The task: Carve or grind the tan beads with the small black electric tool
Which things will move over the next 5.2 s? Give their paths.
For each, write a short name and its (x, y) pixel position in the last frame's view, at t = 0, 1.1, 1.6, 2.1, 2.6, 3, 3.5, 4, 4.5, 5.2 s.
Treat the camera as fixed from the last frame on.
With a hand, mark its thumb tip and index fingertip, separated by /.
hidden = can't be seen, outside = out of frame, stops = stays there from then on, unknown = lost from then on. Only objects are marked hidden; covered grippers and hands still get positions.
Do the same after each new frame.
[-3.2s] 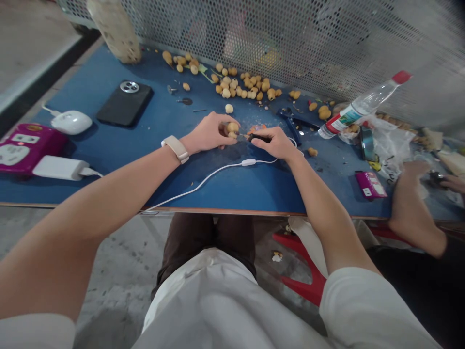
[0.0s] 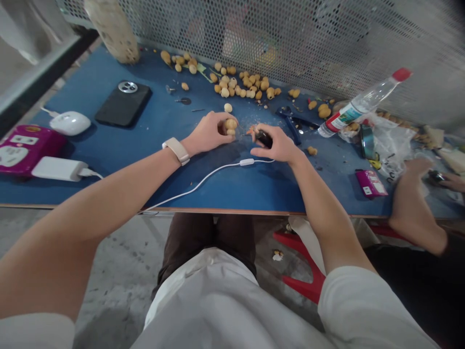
small black electric tool: (263, 139) (241, 142) (237, 145) (237, 146) (246, 139) (247, 136) (254, 134) (252, 133) (249, 136) (249, 138)
tan bead: (230, 125) (228, 119) (228, 125) (226, 127) (226, 132) (224, 133) (224, 131) (223, 133) (220, 124) (215, 121)
left hand: (231, 140)/(234, 129) (246, 113)/(234, 124) (246, 118)/(232, 129) (236, 133)/(228, 128) (237, 138)/(231, 138) (235, 138)/(231, 145) (242, 140)/(240, 141) (236, 139)/(238, 140) (232, 124)/(234, 124) (230, 122)/(232, 123)
right hand: (245, 153)/(249, 143) (223, 150)/(225, 133) (226, 150)/(224, 139) (225, 149)/(223, 147) (233, 141)/(232, 136) (232, 139)/(239, 139) (236, 138)/(240, 137) (234, 138)/(238, 137) (237, 137)/(230, 122) (238, 139)/(228, 126)

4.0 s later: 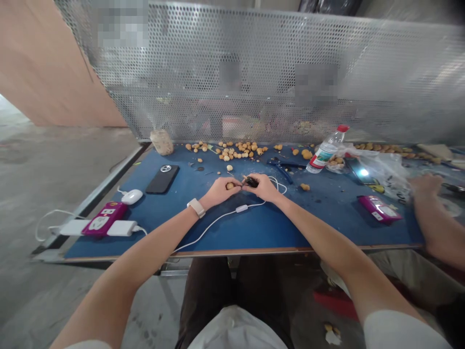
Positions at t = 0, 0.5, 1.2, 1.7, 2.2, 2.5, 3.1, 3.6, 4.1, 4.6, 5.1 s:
small black electric tool: (251, 181) (250, 184) (250, 185) (251, 184) (250, 187) (250, 186) (249, 189) (250, 189) (250, 190) (250, 189) (247, 200)
tan bead: (230, 185) (226, 180) (223, 179) (222, 179) (226, 183) (227, 183) (229, 188) (230, 188) (230, 188) (230, 188) (223, 178)
left hand: (240, 188)/(242, 188) (235, 178)/(237, 178) (233, 177)/(235, 177) (232, 177)/(235, 178) (236, 182)/(238, 183) (237, 184)/(240, 185) (240, 188)/(243, 189) (241, 189)/(243, 190) (241, 189)/(243, 190) (242, 188)/(243, 188) (224, 177)/(230, 171)
right hand: (238, 187)/(242, 186) (241, 186)/(234, 176) (241, 187)/(233, 179) (241, 187)/(234, 180) (240, 190)/(235, 183) (240, 189)/(237, 186) (239, 191)/(239, 191) (238, 192)/(239, 192) (239, 193)/(239, 192) (239, 193)/(239, 192) (238, 212)/(241, 207)

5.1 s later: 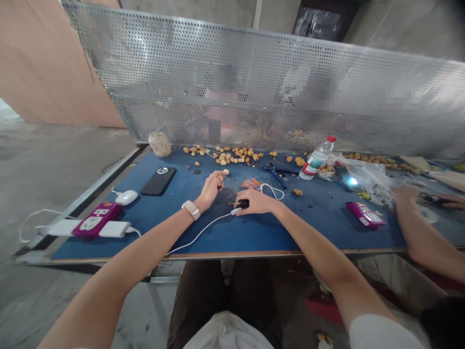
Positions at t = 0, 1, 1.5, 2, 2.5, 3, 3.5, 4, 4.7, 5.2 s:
small black electric tool: (243, 204) (248, 189) (247, 190) (246, 189) (246, 189) (246, 190) (249, 195) (257, 196) (255, 187) (253, 186)
tan bead: (219, 181) (229, 183) (230, 184) (229, 185) (229, 185) (230, 184) (227, 183) (227, 186) (234, 206) (233, 205)
left hand: (221, 181)/(226, 175) (234, 190)/(232, 179) (234, 193)/(234, 182) (232, 195)/(235, 184) (232, 194)/(234, 184) (232, 194)/(235, 184) (226, 193)/(231, 183) (228, 194)/(232, 189) (240, 213)/(234, 211) (241, 211)/(230, 209)
right hand: (234, 216)/(236, 211) (238, 187)/(240, 194) (236, 188)/(239, 193) (236, 188)/(239, 193) (236, 189)/(240, 194) (236, 189)/(240, 194) (240, 207)/(242, 200) (251, 208)/(253, 207) (249, 193)/(250, 194) (245, 191)/(247, 192)

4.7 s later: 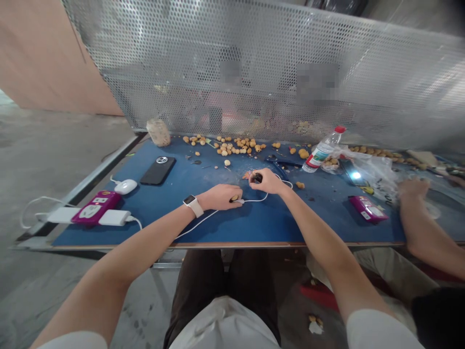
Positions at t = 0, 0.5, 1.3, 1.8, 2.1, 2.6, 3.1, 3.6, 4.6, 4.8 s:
tan bead: (235, 198) (234, 196) hidden hidden (227, 183) (227, 183) hidden hidden hidden hidden
left hand: (241, 204)/(234, 202) (241, 203)/(231, 201) (237, 186)/(236, 189) (236, 183)/(237, 185) (233, 179)/(235, 181) stops
right hand: (250, 185)/(251, 185) (246, 183)/(248, 183) (234, 184)/(241, 184) (237, 180)/(243, 185) (237, 181)/(240, 184) (240, 180)/(235, 183) stops

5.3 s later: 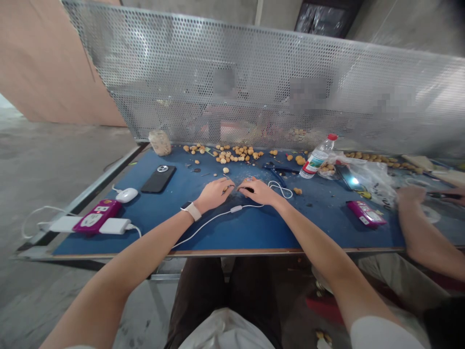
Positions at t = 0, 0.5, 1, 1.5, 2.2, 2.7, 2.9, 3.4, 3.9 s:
tan bead: hidden hidden (226, 193) (227, 190) (228, 186) (228, 180) (228, 181) (226, 189) (226, 189)
left hand: (231, 186)/(234, 188) (231, 186)/(233, 187) (233, 190)/(236, 191) (239, 210)/(230, 208) (229, 192)/(232, 187) (230, 185)/(232, 180) (228, 187)/(232, 181) (230, 181)/(230, 183) (231, 182)/(231, 184)
right hand: (238, 189)/(234, 191) (238, 189)/(235, 190) (236, 191)/(235, 195) (241, 183)/(241, 185) (242, 188)/(242, 185) (238, 191)/(234, 186) (236, 191)/(232, 186) (234, 193)/(231, 188) (233, 193)/(237, 193)

